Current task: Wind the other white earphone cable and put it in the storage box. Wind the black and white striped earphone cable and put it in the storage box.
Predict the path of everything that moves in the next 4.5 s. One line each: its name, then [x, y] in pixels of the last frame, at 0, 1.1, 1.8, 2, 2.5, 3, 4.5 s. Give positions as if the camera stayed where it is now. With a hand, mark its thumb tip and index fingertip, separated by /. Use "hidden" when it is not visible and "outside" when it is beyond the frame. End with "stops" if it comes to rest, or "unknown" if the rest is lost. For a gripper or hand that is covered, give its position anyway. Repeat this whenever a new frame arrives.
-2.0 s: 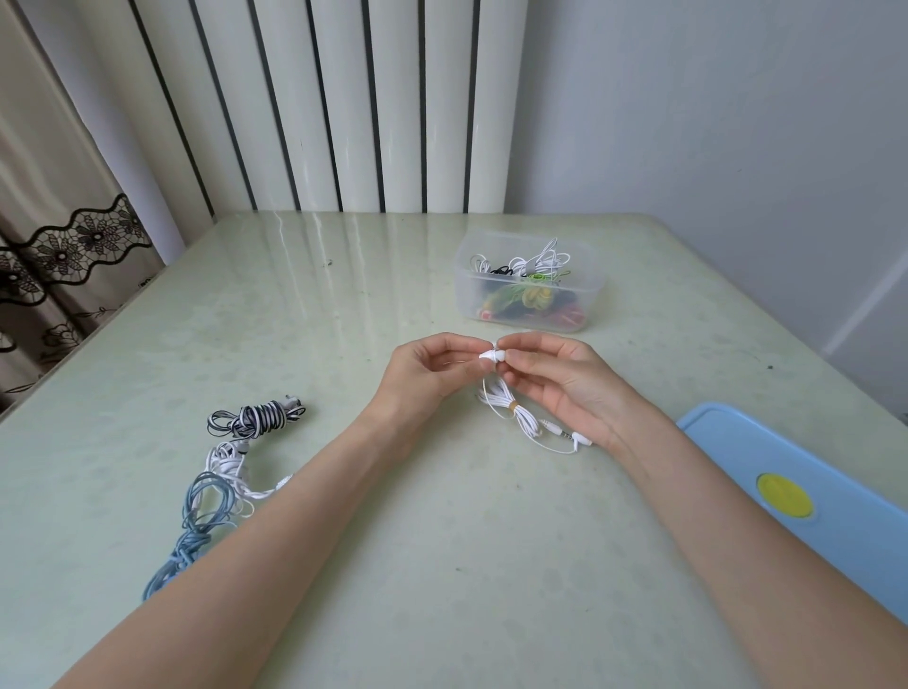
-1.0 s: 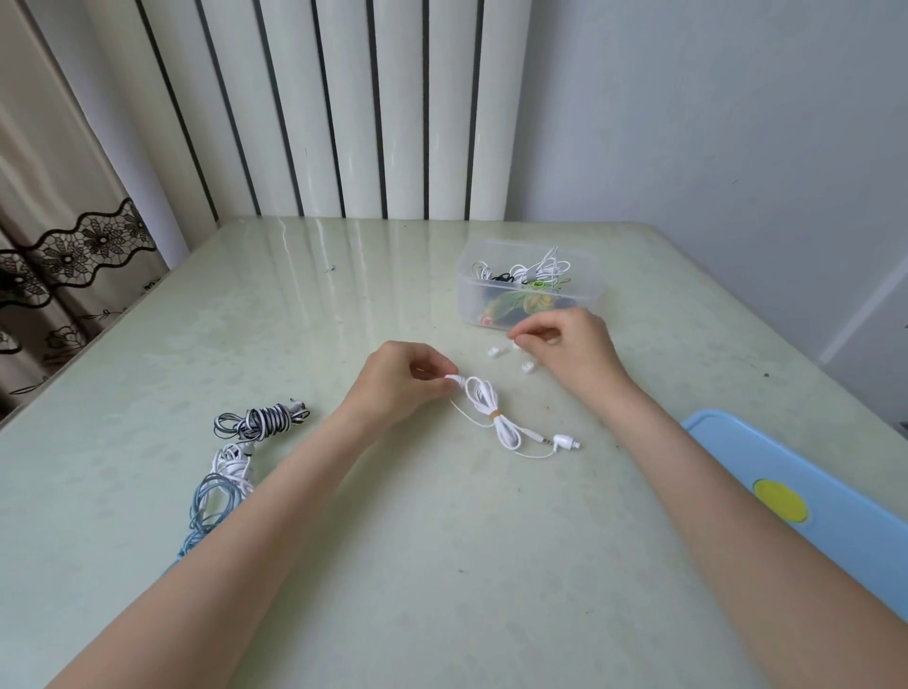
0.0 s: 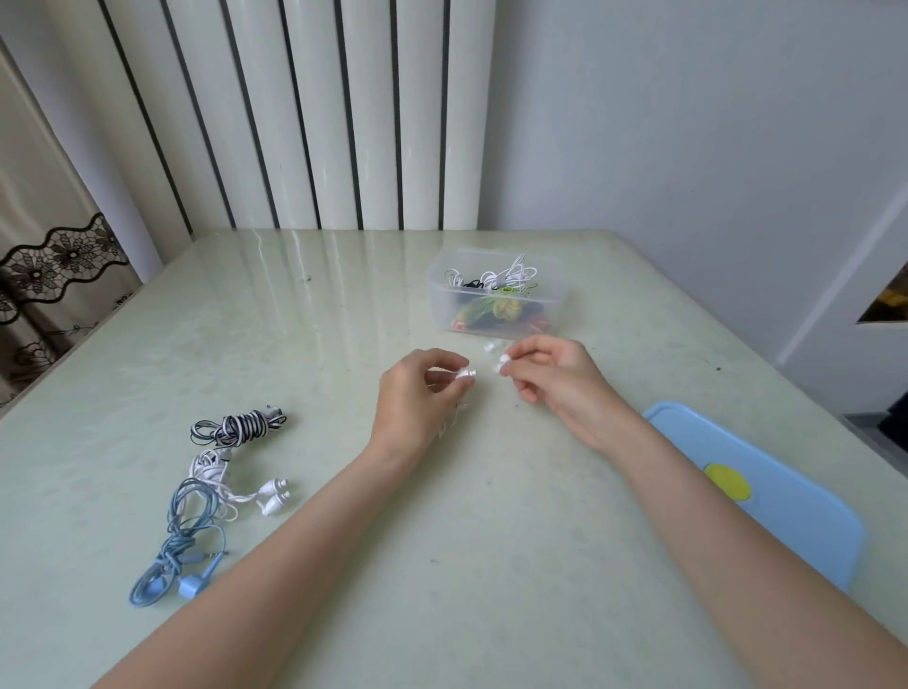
white earphones with orange tie: [454, 412] [454, 414] [454, 416] [455, 416] [469, 412] [447, 370] [518, 282]
black and white striped earphones: [238, 428] [238, 428] [238, 428] [238, 428] [238, 428] [238, 428] [324, 343]
loosely bundled white earphones: [216, 472] [216, 472] [216, 472] [216, 472] [216, 472] [216, 472] [390, 407]
small white ear tip: [504, 361] [482, 375] [483, 376] [486, 376] [492, 371] hidden hidden
left hand: [470, 373]/[467, 366] [474, 379]/[473, 373] [478, 380]/[481, 370] [480, 382]/[482, 370] [477, 382]/[485, 371] [401, 363]/[428, 360] [323, 315]/[338, 311]
right hand: [502, 372]/[505, 364] [486, 377]/[478, 370] [488, 378]/[486, 371] [492, 379]/[487, 371] [510, 364]/[502, 356] [454, 373]/[442, 372] [433, 412]/[423, 410]

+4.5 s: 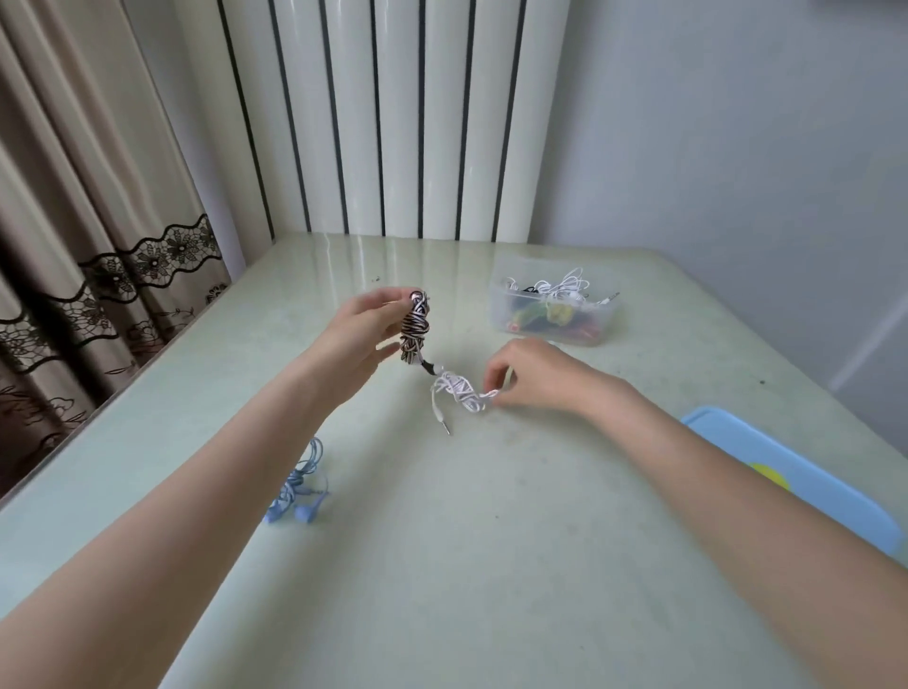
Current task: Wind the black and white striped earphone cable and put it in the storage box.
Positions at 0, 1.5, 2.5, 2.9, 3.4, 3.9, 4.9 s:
black and white striped earphones: [414, 327] [492, 408] [509, 388] [508, 390] [511, 389] [511, 391] [518, 391]
loosely bundled white earphones: [458, 389] [450, 369] stops
left hand: [412, 304]/[426, 301] [531, 368]/[532, 367] [524, 347]/[526, 340] [529, 350]/[532, 340] stops
right hand: [496, 396]/[486, 394] [553, 361]/[545, 361] [535, 345]/[534, 336] [537, 344]/[534, 333] stops

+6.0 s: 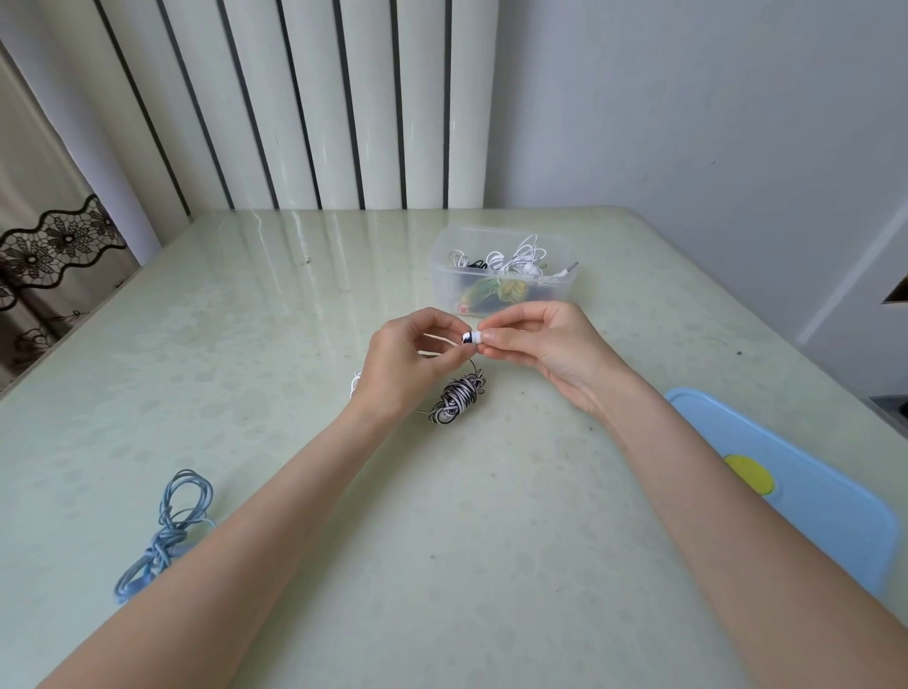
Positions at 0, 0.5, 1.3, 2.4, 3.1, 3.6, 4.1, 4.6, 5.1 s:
black and white striped earphones: [457, 398] [474, 401] [478, 381] [446, 364] [432, 374] [444, 375] [443, 370] [442, 363] [443, 331]
small white ear tip: [477, 337] [487, 357] [503, 386] [466, 364] hidden hidden hidden [420, 313] [411, 290]
small white ear tip: hidden [494, 332] hidden [488, 352] [476, 346] [480, 346] [484, 345] [481, 343] [429, 623]
left hand: [475, 346]/[471, 337] [429, 331]/[437, 333] [492, 378]/[488, 370] [465, 354]/[472, 338] [466, 338]/[468, 344] [476, 344]/[478, 348] [481, 348]/[483, 349] [477, 349]/[468, 343] [467, 320]/[467, 313]
right hand: [482, 339]/[481, 329] [515, 385]/[512, 378] [508, 314]/[495, 318] [490, 356]/[489, 343] [483, 351]/[480, 341] [485, 353]/[485, 341] [491, 351]/[488, 338] [489, 350]/[487, 342] [456, 370]/[452, 345]

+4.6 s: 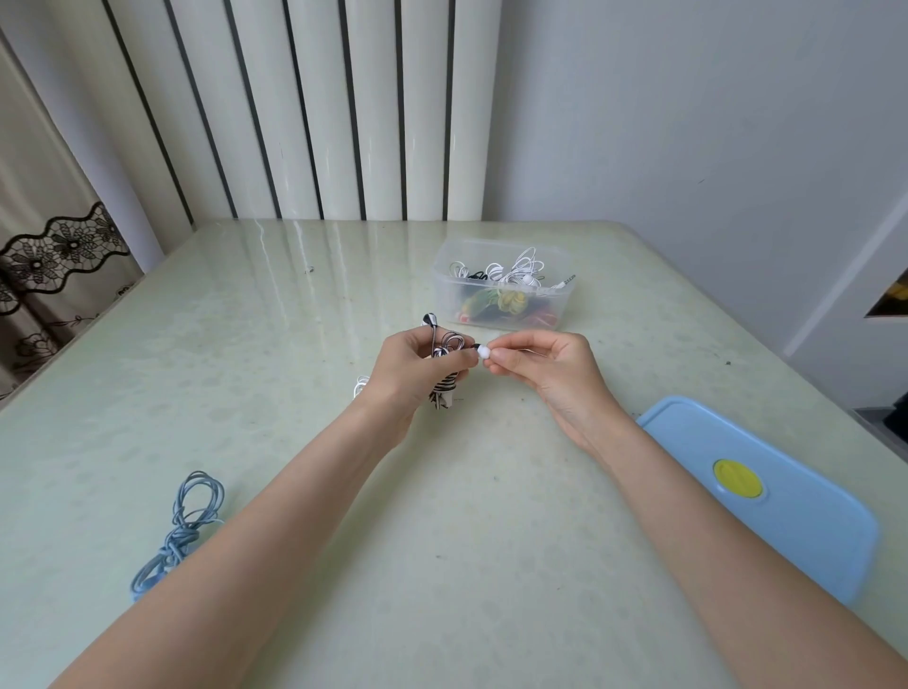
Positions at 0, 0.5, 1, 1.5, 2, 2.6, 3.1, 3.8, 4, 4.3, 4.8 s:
black and white striped earphones: [445, 369] [447, 339] [424, 336] [413, 425] outside outside outside [365, 604] [402, 508] [417, 441] [416, 437]
small white ear tip: [426, 321] [417, 299] [402, 308] [386, 388] [419, 590] hidden hidden hidden hidden hidden [392, 381]
small white ear tip: [484, 351] [434, 622] hidden hidden hidden hidden hidden hidden [438, 426] [447, 375] [441, 373]
left hand: [480, 356]/[471, 351] [470, 329]/[471, 321] [452, 349]/[448, 342] [440, 440]/[440, 439] [434, 593]/[445, 625] outside outside [404, 535]/[414, 529] [421, 434]/[428, 432] [430, 375]/[433, 369] [424, 368]/[431, 359]
right hand: [491, 357]/[489, 350] [459, 377]/[455, 352] [409, 429]/[399, 435] [415, 545]/[406, 548] outside outside outside [440, 562]/[445, 563] [439, 452]/[442, 447] [444, 388]/[448, 381] [445, 379]/[440, 369]

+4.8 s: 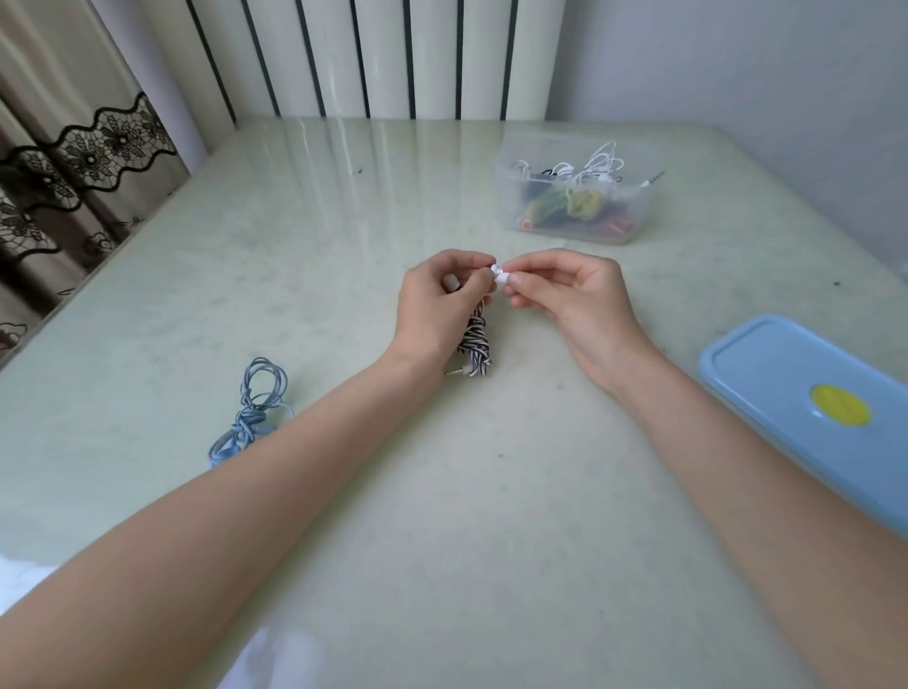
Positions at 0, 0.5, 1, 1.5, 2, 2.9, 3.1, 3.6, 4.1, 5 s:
left hand: [486, 271]/[495, 260] [490, 279]/[490, 268] [486, 281]/[493, 269] [490, 286]/[501, 277] [494, 283]/[497, 280] [491, 295]/[503, 288] [485, 292]/[491, 281] stops

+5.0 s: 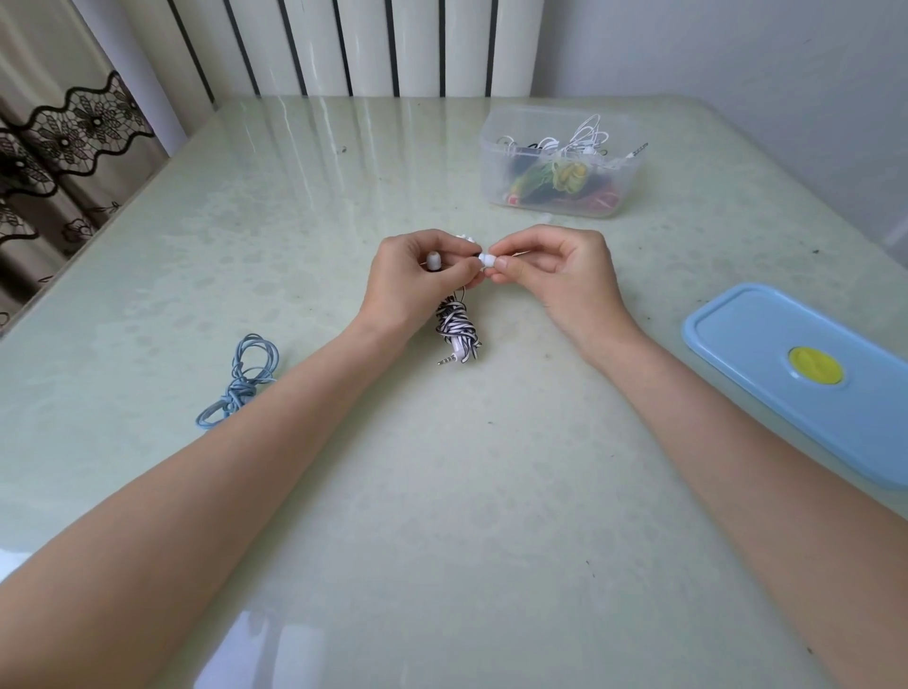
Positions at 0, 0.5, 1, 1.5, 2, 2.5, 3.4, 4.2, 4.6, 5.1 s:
black and white striped earphones: [457, 328] [453, 328] [466, 325] [470, 323] [468, 324] [469, 323] [471, 324] [471, 324] [473, 325] [474, 318]
small white ear tip: [488, 260] [489, 260] [485, 252] [488, 255] [494, 254] [490, 261] [490, 259] [489, 258] [486, 262] [467, 243]
left hand: [476, 268]/[479, 258] [475, 265]/[482, 254] [475, 258]/[482, 250] [477, 262]/[485, 242] [485, 264]/[488, 245] [482, 271]/[490, 253] [485, 262]/[486, 257] [485, 267]/[483, 254] [483, 271]/[478, 259] [468, 260]/[475, 239]
right hand: [494, 266]/[494, 254] [496, 269]/[499, 257] [493, 258]/[497, 243] [492, 266]/[499, 250] [498, 268]/[502, 253] [494, 271]/[501, 255] [490, 272]/[492, 255] [492, 261]/[491, 252] [495, 262]/[483, 250] [448, 313]/[465, 310]

